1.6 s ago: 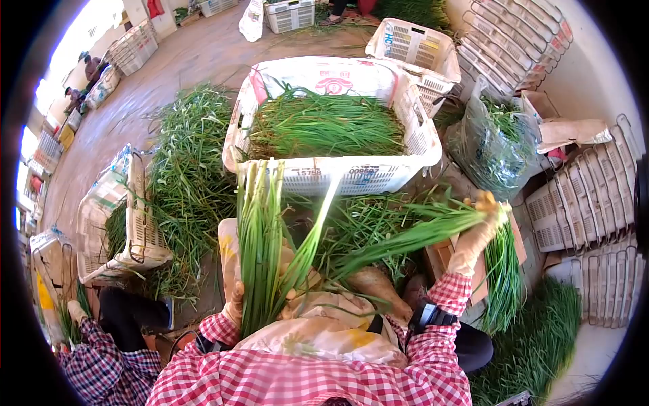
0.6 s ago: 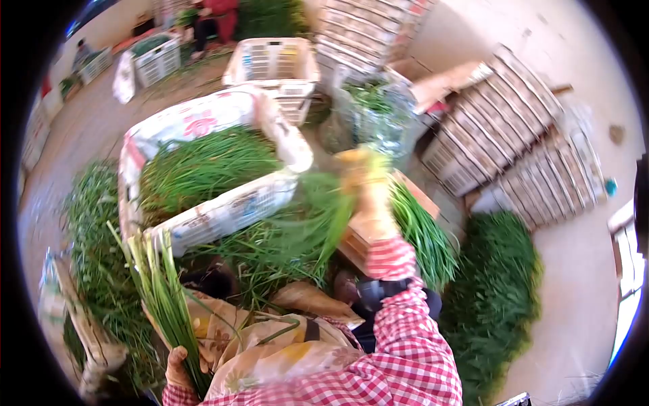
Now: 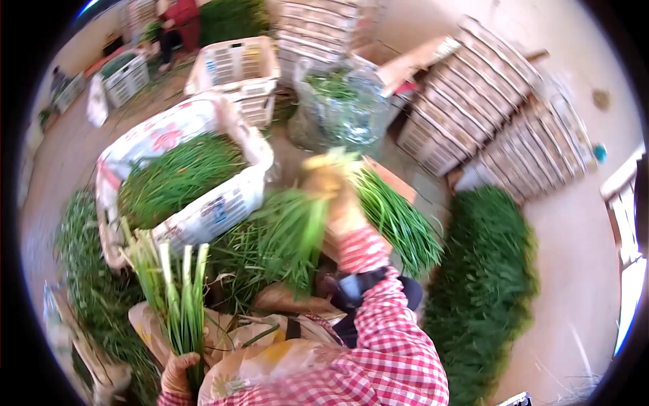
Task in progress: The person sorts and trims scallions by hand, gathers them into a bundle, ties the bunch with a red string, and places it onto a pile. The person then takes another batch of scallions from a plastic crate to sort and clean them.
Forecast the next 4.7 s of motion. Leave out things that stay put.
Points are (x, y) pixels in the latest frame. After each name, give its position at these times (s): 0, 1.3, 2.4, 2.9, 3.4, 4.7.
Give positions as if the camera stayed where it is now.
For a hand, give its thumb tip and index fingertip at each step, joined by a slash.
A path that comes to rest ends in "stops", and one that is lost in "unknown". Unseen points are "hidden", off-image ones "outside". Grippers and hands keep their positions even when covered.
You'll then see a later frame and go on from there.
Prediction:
small bunch of trimmed scallions: (302, 218) (372, 195) (315, 230) stops
large bunch of leafy scallions: (177, 302) (197, 281) (176, 320) (192, 314) (191, 328) (209, 303)
left hand: (196, 354)/(200, 332) (205, 331)/(216, 312) (201, 356)/(199, 342) (216, 364)/(206, 339) (195, 353)/(201, 334) (220, 348)/(217, 330)
right hand: (328, 165)/(313, 167) (353, 170)/(364, 164) (239, 212)/(235, 204) (220, 302)/(220, 273) (254, 232)/(255, 230) (195, 273)/(200, 271)

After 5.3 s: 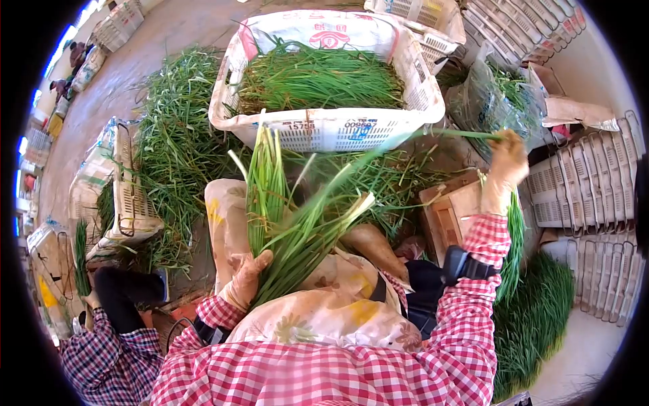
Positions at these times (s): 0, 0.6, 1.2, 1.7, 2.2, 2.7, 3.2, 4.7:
large bunch of leafy scallions: (287, 225) (295, 218) (304, 234) (304, 221) (299, 227) (286, 216) (281, 216) (280, 220)
left hand: (270, 255)/(287, 244) (293, 281)/(301, 249) (274, 276)/(292, 254) (302, 287)/(306, 250) (274, 271)/(295, 255) (277, 257)/(296, 245) (273, 266)/(282, 249) (279, 271)/(289, 253)
right hand: (503, 134)/(499, 131) (334, 227)/(320, 176) (462, 138)/(454, 144) (346, 232)/(351, 225) (426, 166)/(431, 163) (331, 210)/(327, 201) (406, 163)/(407, 158) (374, 187)/(369, 183)

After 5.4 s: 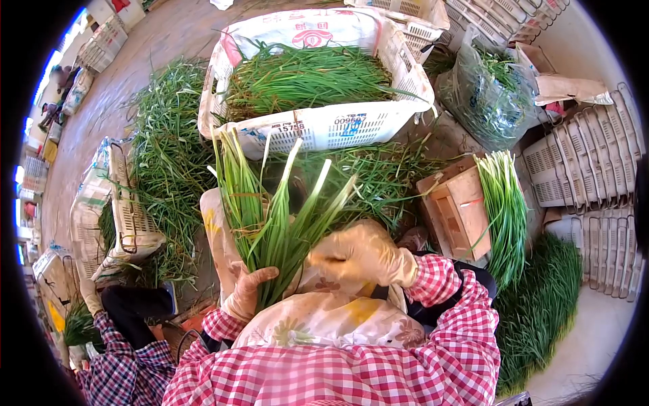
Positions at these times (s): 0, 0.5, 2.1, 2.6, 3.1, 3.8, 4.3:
large bunch of leafy scallions: (272, 225) (274, 226) (283, 227) (270, 227) (256, 205) (297, 216) (299, 219)
left hand: (278, 277)/(284, 250) (275, 274)/(274, 240) (278, 273)/(285, 248) (271, 273)/(279, 244) (276, 264)/(274, 241) (281, 271)/(286, 257) (272, 269)/(270, 247)
right hand: (322, 266)/(316, 257) (360, 223)/(358, 223) (359, 176)/(359, 172) (344, 217)/(335, 198) (448, 139)/(446, 117) (320, 223)/(325, 214) (333, 203)/(332, 201)

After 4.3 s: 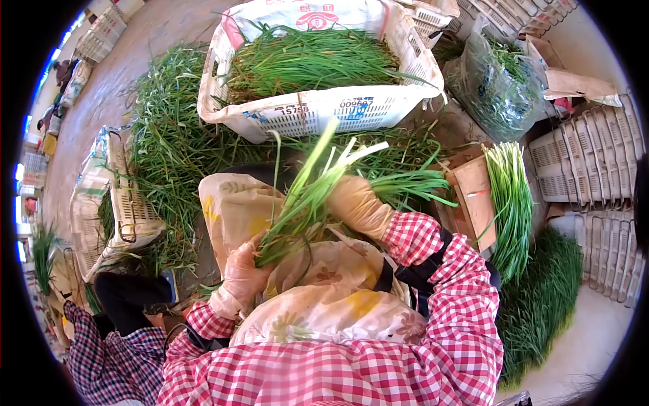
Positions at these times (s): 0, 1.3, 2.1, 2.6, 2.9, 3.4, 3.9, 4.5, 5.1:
large bunch of leafy scallions: (302, 206) (257, 207) (258, 192) (281, 193) (278, 199) (255, 202) (271, 201) (263, 207) (261, 206)
left hand: (273, 258)/(271, 235) (263, 262)/(273, 235) (266, 249)/(274, 232) (277, 257)/(285, 253) (261, 245)/(279, 250) (261, 244)/(261, 229) (273, 243)/(273, 221) (269, 244)/(276, 227) (252, 234)/(259, 241)
right hand: (337, 190)/(336, 187) (346, 172)/(343, 167) (395, 150)/(387, 145) (347, 178)/(346, 120) (350, 180)/(343, 163) (427, 117)/(428, 103) (313, 168)/(314, 160) (350, 146)/(367, 129) (396, 121)/(391, 115)

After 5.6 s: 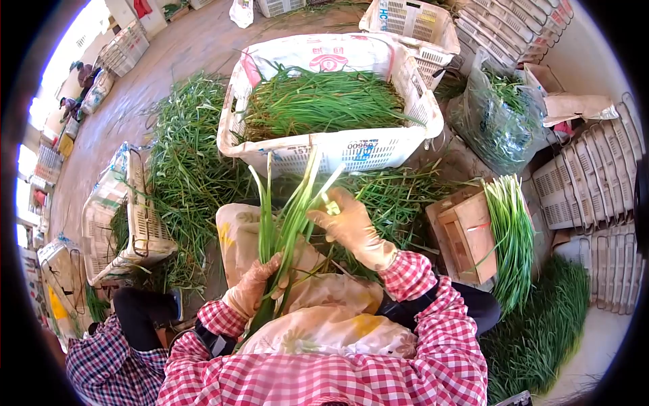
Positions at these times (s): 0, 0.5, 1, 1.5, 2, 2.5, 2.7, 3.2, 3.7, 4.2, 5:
large bunch of leafy scallions: (284, 228) (271, 236) (270, 230) (286, 237) (284, 237) (246, 231) (240, 231) (283, 235) (275, 231) (291, 229) (303, 236)
left hand: (276, 258)/(293, 256) (262, 264)/(270, 266) (282, 264)/(279, 243) (281, 257)/(293, 252) (280, 253)/(294, 241) (237, 252)/(251, 237) (236, 247)/(250, 238) (269, 245)/(289, 245) (269, 234)/(288, 239) (285, 232)/(299, 237) (308, 237)/(316, 229)
right hand: (314, 212)/(321, 205) (366, 192)/(360, 184) (318, 200)/(320, 199) (309, 213)/(306, 213) (324, 228)/(319, 230) (484, 148)/(472, 158) (459, 144)/(459, 149) (303, 248)/(302, 236) (346, 293)/(337, 286) (308, 307)/(303, 302) (341, 197)/(337, 198)

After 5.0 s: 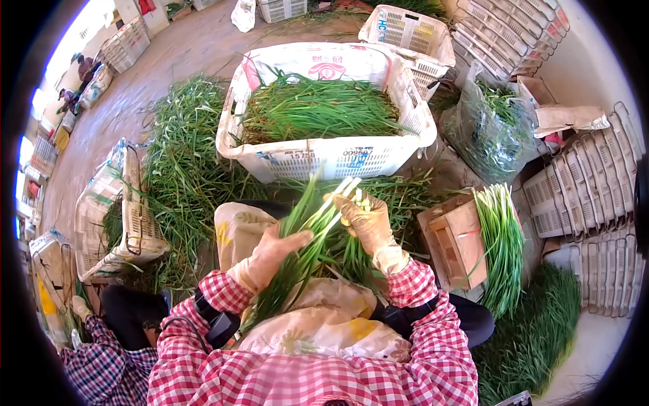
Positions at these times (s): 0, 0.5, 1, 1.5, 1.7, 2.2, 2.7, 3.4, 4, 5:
large bunch of leafy scallions: (302, 235) (291, 231) (278, 216) (385, 223) (400, 231) (426, 203) (377, 234) (362, 250) (397, 201) (549, 213)
left hand: (307, 236)/(314, 229) (304, 238)/(312, 237) (265, 258)/(275, 272) (323, 252)/(326, 271) (348, 247)/(341, 269) (324, 211)/(309, 198) (409, 230)/(415, 210) (398, 243)/(399, 242) (401, 175)/(412, 150) (506, 149)/(505, 148)
right hand: (340, 198)/(336, 199) (372, 199)/(364, 196) (522, 167)/(507, 162) (425, 165)/(415, 168) (420, 174)/(408, 165) (464, 151)/(462, 147) (420, 169)/(413, 169) (414, 182)/(403, 156) (386, 225)/(413, 182) (539, 220)/(532, 198)

